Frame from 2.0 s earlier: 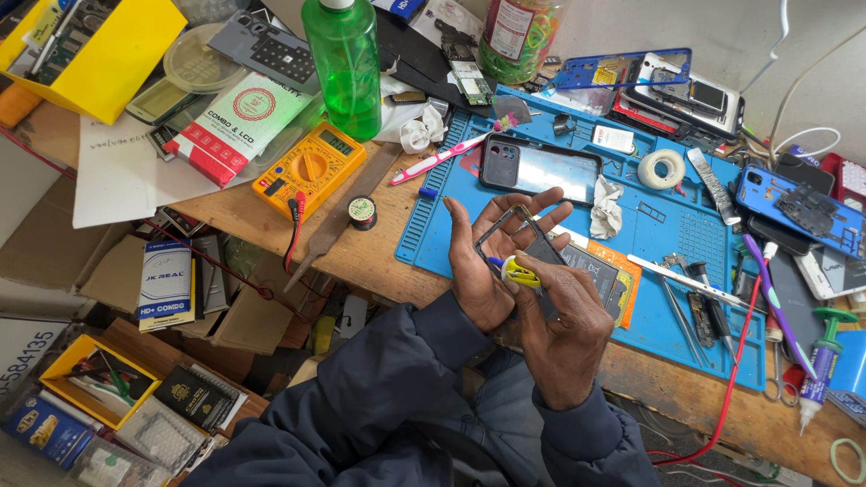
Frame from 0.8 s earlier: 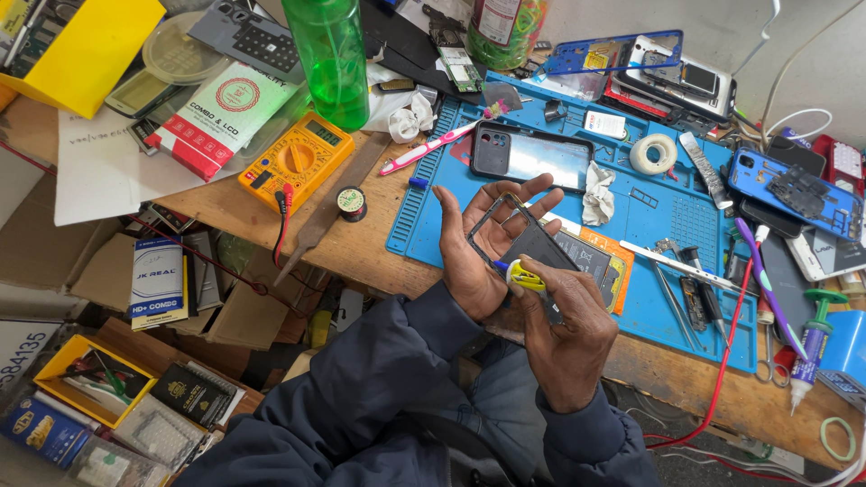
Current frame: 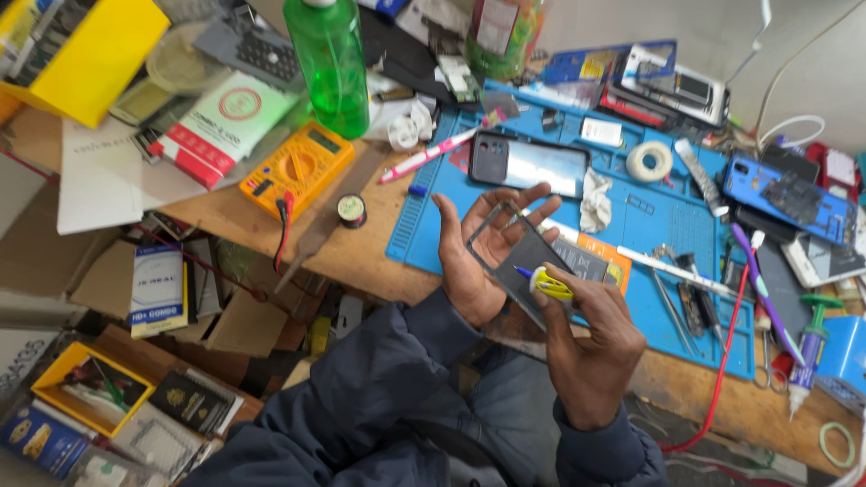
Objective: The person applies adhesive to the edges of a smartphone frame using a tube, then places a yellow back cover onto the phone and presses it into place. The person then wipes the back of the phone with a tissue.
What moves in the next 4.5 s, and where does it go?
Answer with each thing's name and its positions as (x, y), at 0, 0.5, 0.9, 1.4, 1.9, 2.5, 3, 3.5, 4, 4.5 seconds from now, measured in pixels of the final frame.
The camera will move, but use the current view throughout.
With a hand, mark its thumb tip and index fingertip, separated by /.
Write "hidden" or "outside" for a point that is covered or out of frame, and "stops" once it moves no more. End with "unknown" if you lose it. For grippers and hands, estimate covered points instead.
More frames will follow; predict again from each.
yellow glue tube with blue nozzle: (548, 284) (516, 251) (509, 252) (512, 249) (516, 243) (521, 238) (527, 233) (530, 230) (537, 225) (543, 223)
yellow back cover with dark inner side: (525, 257) (508, 257) (508, 246) (507, 251) (506, 260) (508, 265) stops
right hand: (541, 294)/(553, 266) (509, 262)/(517, 234) (504, 266)/(512, 238) (504, 263)/(514, 234) (507, 255)/(519, 230) (512, 249)/(525, 223) (518, 242)/(531, 217) (520, 240)/(533, 215) (527, 234)/(541, 211) (536, 232)/(552, 209)

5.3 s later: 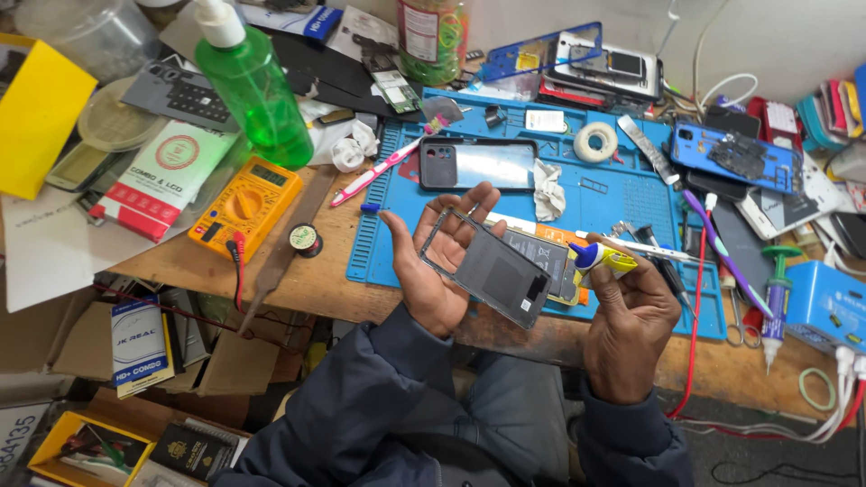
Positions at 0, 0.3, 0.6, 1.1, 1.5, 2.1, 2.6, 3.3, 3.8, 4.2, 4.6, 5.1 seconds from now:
yellow glue tube with blue nozzle: (608, 258) (596, 275) (534, 297) (487, 286) (484, 288) (490, 295) (497, 298) (469, 274) (458, 269) (461, 271) (577, 265) (655, 299)
yellow back cover with dark inner side: (487, 268) (490, 264) (488, 265) (490, 258) (489, 258) (490, 260) (492, 261) (486, 251) (486, 249) (489, 251) (478, 267) (478, 257)
left hand: (379, 210)/(454, 203) (380, 211)/(457, 200) (378, 212)/(459, 201) (373, 216)/(464, 203) (375, 216)/(464, 204) (375, 215)/(463, 205) (379, 212)/(461, 207) (369, 214)/(461, 204) (370, 216)/(464, 207) (373, 216)/(464, 209) (365, 215)/(453, 202) (357, 223)/(437, 196)
right hand: (596, 268)/(605, 245) (578, 283)/(603, 250) (524, 308)/(536, 279) (480, 295)/(487, 268) (479, 299)/(487, 273) (486, 304)/(493, 278) (492, 309)/(499, 281) (466, 287)/(471, 260) (459, 281)/(463, 256) (458, 283)/(463, 258) (578, 274)/(577, 261) (649, 309)/(656, 294)

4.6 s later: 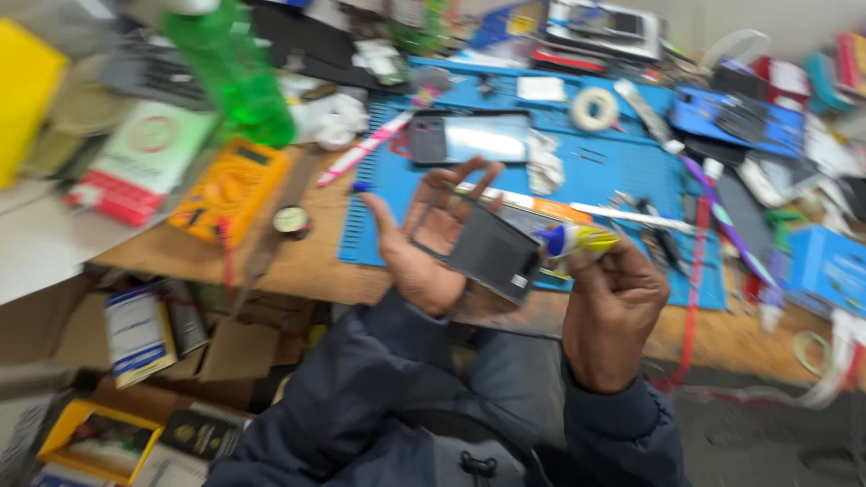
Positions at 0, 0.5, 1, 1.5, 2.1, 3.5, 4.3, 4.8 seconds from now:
yellow glue tube with blue nozzle: (582, 241) (666, 274) (589, 242) (581, 240) (597, 258) (667, 299) (693, 270) (689, 286)
small blue cap: (361, 188) (361, 188) (361, 188) (361, 188) (361, 188) (361, 188) (361, 188) (422, 209)
yellow back cover with dark inner side: (479, 245) (474, 235) (474, 235) (476, 234) (475, 232) (473, 241) (516, 204) (538, 227)
left hand: (360, 194)/(451, 178) (352, 203)/(434, 172) (350, 201)/(433, 173) (354, 200)/(434, 172) (355, 203)/(433, 173) (349, 205)/(430, 176) (403, 162)/(472, 142) (390, 172)/(389, 163)
right hand: (583, 250)/(582, 236) (658, 283)/(666, 268) (579, 250)/(593, 229) (569, 250)/(582, 229) (586, 269)/(595, 249) (658, 302)/(669, 282) (704, 285)/(721, 247) (696, 294)/(711, 266)

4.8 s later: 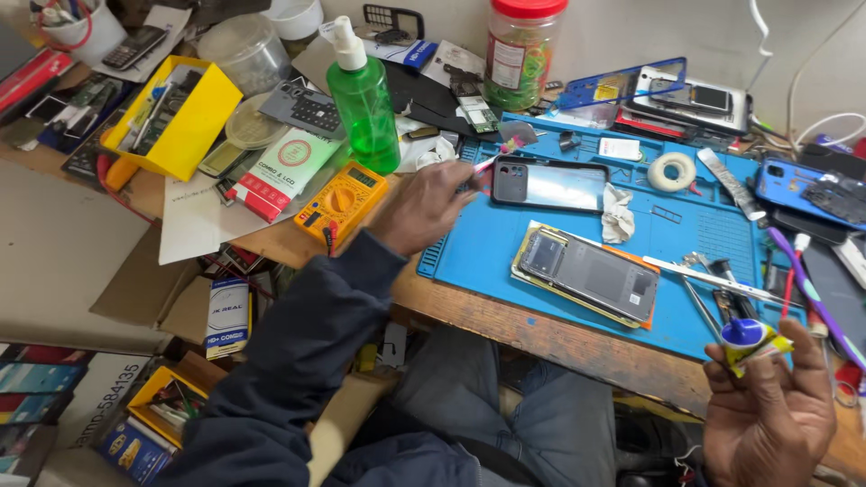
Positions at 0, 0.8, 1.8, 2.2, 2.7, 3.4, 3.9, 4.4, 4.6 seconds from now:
yellow glue tube with blue nozzle: (751, 344) (673, 306) (669, 311) (664, 319) (631, 313) (471, 205) (462, 205) stops
small blue cap: (503, 231) (604, 285) (606, 292) (598, 297) (594, 308) (491, 249) (436, 217) stops
yellow back cover with dark inner side: (590, 273) (590, 273) (590, 273) (590, 273) (590, 273) (590, 273) (600, 284) (613, 278) (621, 294)
left hand: (474, 195)/(474, 188) (605, 288)/(609, 283) (607, 298)/(612, 292) (597, 300)/(598, 296) (590, 330)/(613, 294) (482, 225)/(474, 172) (552, 270)/(552, 224) (587, 280)/(562, 226) (590, 293)/(569, 232)
right hand: (759, 355)/(779, 331) (671, 314)/(667, 295) (663, 320)/(669, 297) (650, 329)/(666, 301) (611, 328)/(619, 304) (647, 328)/(674, 231) (638, 345)/(688, 265) (630, 357)/(720, 282) (720, 337)/(652, 295)

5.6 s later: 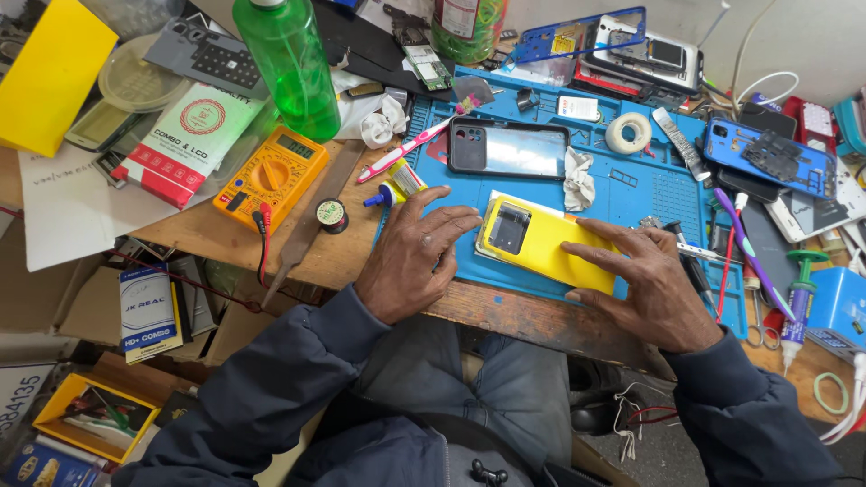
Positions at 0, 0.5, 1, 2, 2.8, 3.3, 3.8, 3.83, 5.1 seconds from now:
yellow back cover with dark inner side: (549, 245) (544, 238) (547, 240) (586, 243) (582, 252) (583, 257) (576, 247) (577, 245) (588, 250)
opened smartphone body: (511, 231) (511, 231) (511, 231) (578, 198) (579, 205) (580, 207) (555, 238) (556, 236) (556, 247)
left hand: (448, 251)/(476, 218) (448, 255)/(479, 226) (452, 266)/(483, 239) (552, 222)/(563, 208) (558, 221)/(570, 215) (562, 237)/(570, 218) (560, 252)/(560, 184) (562, 259)/(560, 182) (558, 261)/(550, 183)
right hand: (572, 302)/(565, 248) (568, 296)/(558, 246) (573, 292)/(559, 245) (622, 230)/(618, 204) (610, 236)/(603, 221) (618, 221)/(612, 199) (552, 285)/(597, 205) (554, 285)/(595, 205) (599, 278)/(589, 222)

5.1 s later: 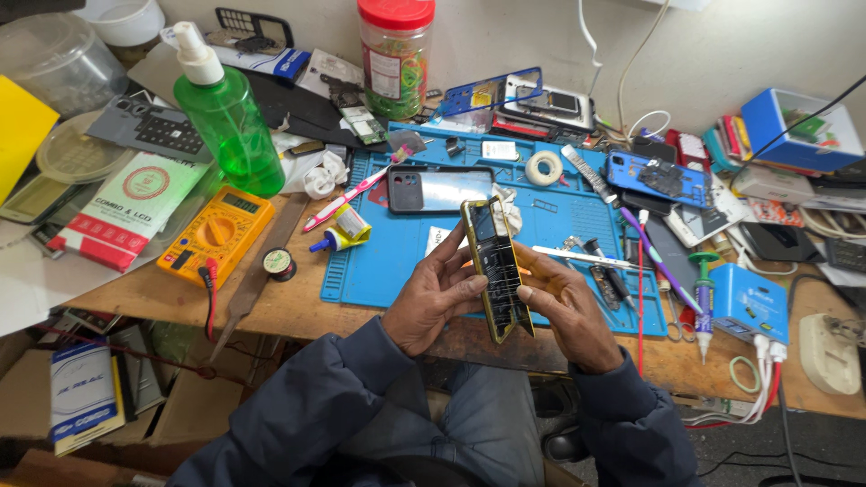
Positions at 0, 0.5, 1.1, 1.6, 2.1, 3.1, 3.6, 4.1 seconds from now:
yellow back cover with dark inner side: (510, 271) (514, 258) (516, 258) (490, 271) (494, 272) (495, 290) (493, 282) (517, 273)
opened smartphone body: (487, 272) (486, 268) (484, 268) (479, 273) (489, 232) (499, 248) (478, 280) (488, 282)
left hand: (482, 282)/(470, 215) (491, 280)/(469, 210) (486, 276)/(465, 213) (480, 280)/(474, 219) (474, 271)/(483, 235) (471, 268)/(494, 248) (472, 269)/(471, 223) (475, 265)/(458, 220)
right hand: (522, 294)/(510, 246) (546, 272)/(514, 253) (551, 265)/(519, 254) (486, 296)/(494, 249) (471, 312)/(482, 259) (520, 253)/(510, 243) (479, 305)/(500, 247) (532, 284)/(507, 259)

